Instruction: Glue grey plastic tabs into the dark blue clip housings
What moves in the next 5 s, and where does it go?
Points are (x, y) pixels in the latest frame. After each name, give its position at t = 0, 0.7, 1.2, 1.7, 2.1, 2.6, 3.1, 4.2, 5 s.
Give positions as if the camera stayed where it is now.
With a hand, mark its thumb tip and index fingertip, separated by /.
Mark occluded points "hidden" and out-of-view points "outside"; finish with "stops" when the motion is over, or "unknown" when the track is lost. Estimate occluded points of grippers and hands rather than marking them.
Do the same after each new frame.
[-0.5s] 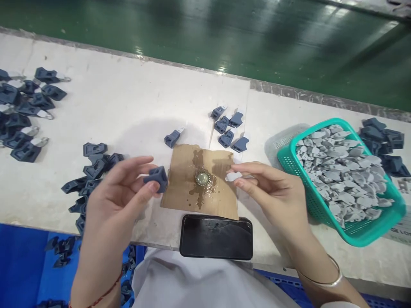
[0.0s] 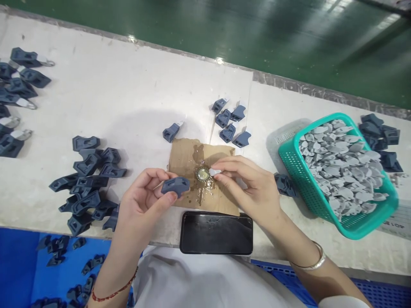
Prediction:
dark blue clip housing: (175, 186) (180, 188) (187, 186) (193, 188) (192, 188) (195, 195) (198, 201) (207, 201) (234, 149)
grey plastic tab: (215, 172) (208, 177) (213, 172) (211, 180) (207, 183) (205, 190) (213, 196) (225, 196) (246, 154)
left hand: (177, 187)/(169, 180) (181, 188)/(187, 176) (188, 188)/(187, 181) (196, 193)/(201, 184) (196, 194)/(201, 185) (197, 197)/(205, 190) (203, 204)/(207, 204) (210, 204)/(219, 196) (177, 191)/(182, 164)
right hand: (215, 175)/(210, 173) (210, 180)/(204, 178) (214, 174)/(210, 172) (212, 181)/(210, 177) (208, 185)/(203, 184) (209, 191)/(204, 194) (215, 198)/(215, 201) (227, 196)/(230, 203) (242, 154)/(237, 175)

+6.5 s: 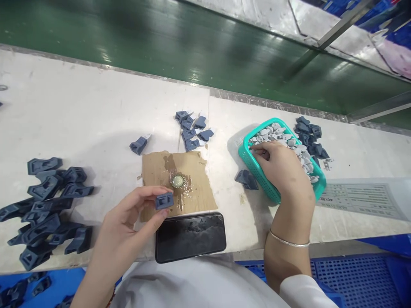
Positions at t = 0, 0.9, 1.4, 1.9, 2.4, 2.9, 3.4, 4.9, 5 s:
dark blue clip housing: (164, 201) (163, 198) (154, 200) (153, 199) (152, 200) (160, 199) (162, 200) (142, 159) (138, 152)
grey plastic tab: hidden (227, 159) (184, 179) (181, 182) (181, 182) (176, 189) (171, 193) (154, 153) (154, 153)
left hand: (166, 203)/(162, 196) (168, 202)/(165, 188) (164, 204)/(160, 192) (160, 205)/(156, 190) (162, 200)/(151, 202) (169, 202)/(156, 209) (170, 202)/(158, 210) (149, 166)/(149, 156) (140, 158)/(142, 147)
right hand: (256, 154)/(248, 152) (221, 164)/(217, 159) (183, 183)/(180, 182) (179, 186)/(175, 186) (180, 185)/(178, 186) (174, 189)/(175, 189) (171, 194)/(168, 194) (256, 150)/(247, 148) (260, 154)/(251, 153)

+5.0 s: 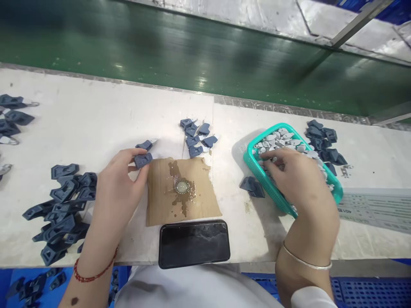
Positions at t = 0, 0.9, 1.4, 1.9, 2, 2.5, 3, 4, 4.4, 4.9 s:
grey plastic tab: (158, 160) (151, 155) stops
dark blue clip housing: (65, 171) (72, 173) (67, 165) (160, 190) (161, 191) (163, 195) (165, 201) (170, 204) (169, 206) (171, 182)
grey plastic tab: hidden (277, 147) (210, 180) (194, 183) (191, 185) (181, 190) (190, 188) (180, 198) (179, 198) (184, 176)
left hand: (145, 165)/(148, 154) (85, 171)/(84, 163) (79, 164)/(79, 159) (167, 193)/(170, 187) (166, 195)/(170, 189) (169, 200)/(173, 192) (170, 203)/(175, 196) (172, 207)/(177, 201) (171, 208)/(176, 204) (172, 185)/(175, 179)
right hand: (265, 160)/(256, 159) (274, 148)/(267, 146) (206, 175)/(201, 180) (190, 178)/(197, 186) (186, 182)/(192, 191) (180, 189)/(185, 199) (183, 181)/(190, 191) (175, 192)/(185, 204) (175, 194)/(183, 204) (219, 166)/(214, 172)

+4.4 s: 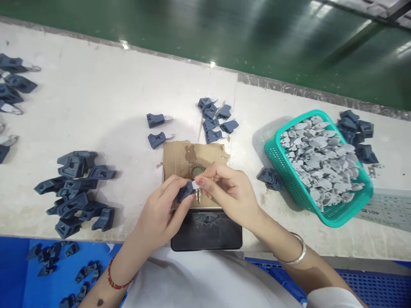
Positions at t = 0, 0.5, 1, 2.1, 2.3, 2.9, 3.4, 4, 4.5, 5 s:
dark blue clip housing: (186, 191) (189, 166) (162, 142) stops
grey plastic tab: (195, 184) (201, 161) (173, 135) stops
dark blue clip housing: (87, 157) (87, 157) (87, 157) (95, 164) (110, 162) (154, 172) (174, 181) (176, 184) (178, 181) (187, 191)
grey plastic tab: hidden hidden hidden (243, 148) (234, 152) (220, 162) (203, 173) (200, 176) (209, 169) (201, 183)
left hand: (187, 194)/(192, 189) (189, 170)/(193, 163) (155, 145)/(151, 123) (112, 154)/(110, 144) (122, 161)/(122, 151) (154, 176)/(152, 162) (174, 179)/(174, 169) (182, 183)/(180, 178) (183, 182)/(186, 178) (190, 192)/(200, 190)
right hand: (194, 179)/(201, 190) (249, 151)/(240, 158) (281, 144)/(269, 139) (248, 143)/(236, 144) (237, 149)/(230, 150) (219, 156)/(218, 159) (203, 177)/(200, 177) (201, 178)/(198, 178) (210, 167)/(211, 164) (201, 182)/(202, 179)

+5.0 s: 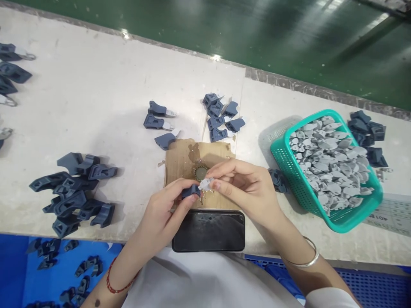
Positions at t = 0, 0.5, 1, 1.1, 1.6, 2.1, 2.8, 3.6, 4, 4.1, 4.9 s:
dark blue clip housing: (190, 192) (189, 192) (194, 199) (194, 200) (173, 135) (176, 127) stops
grey plastic tab: (205, 184) (201, 186) (206, 193) (206, 194) (182, 126) (183, 117) stops
dark blue clip housing: (70, 162) (70, 162) (70, 162) (70, 162) (70, 162) (70, 162) (74, 156) (166, 182) (174, 181) (175, 182) (190, 185)
grey plastic tab: hidden hidden hidden hidden hidden hidden (205, 172) hidden hidden hidden (223, 175)
left hand: (194, 193)/(203, 191) (192, 193)/(199, 190) (198, 202)/(205, 200) (201, 201)/(206, 201) (177, 144)/(180, 128) (96, 152)/(78, 136) (82, 160)/(85, 153) (174, 184)/(173, 172) (178, 185)/(181, 173) (179, 185)/(180, 176) (192, 188)/(198, 181)
right hand: (206, 184)/(207, 181) (202, 187)/(204, 194) (208, 193)/(213, 200) (207, 193)/(212, 200) (297, 148)/(286, 142) (303, 142)/(293, 146) (206, 167)/(211, 177) (198, 172)/(206, 183) (199, 173)/(206, 183) (199, 173)/(205, 184) (226, 159)/(221, 170)

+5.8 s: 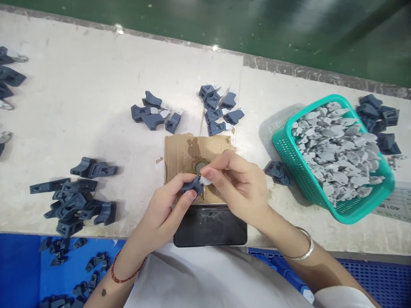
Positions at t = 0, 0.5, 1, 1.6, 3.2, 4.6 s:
dark blue clip housing: (193, 187) (192, 187) (193, 190) (160, 120) (157, 126) (157, 126)
grey plastic tab: (205, 180) (203, 181) (206, 184) (176, 125) (171, 129) (171, 129)
dark blue clip housing: (107, 213) (107, 213) (107, 213) hidden (96, 172) (181, 183)
grey plastic tab: hidden hidden hidden hidden (238, 155) (203, 166)
left hand: (193, 188)/(205, 185) (192, 187)/(202, 190) (193, 187)/(205, 187) (155, 128)/(154, 108) (109, 165)/(112, 156) (182, 184)/(188, 176)
right hand: (201, 169)/(204, 182) (199, 169)/(201, 180) (207, 174)/(218, 195) (306, 148)/(289, 147) (240, 149)/(233, 151) (205, 169)/(198, 166)

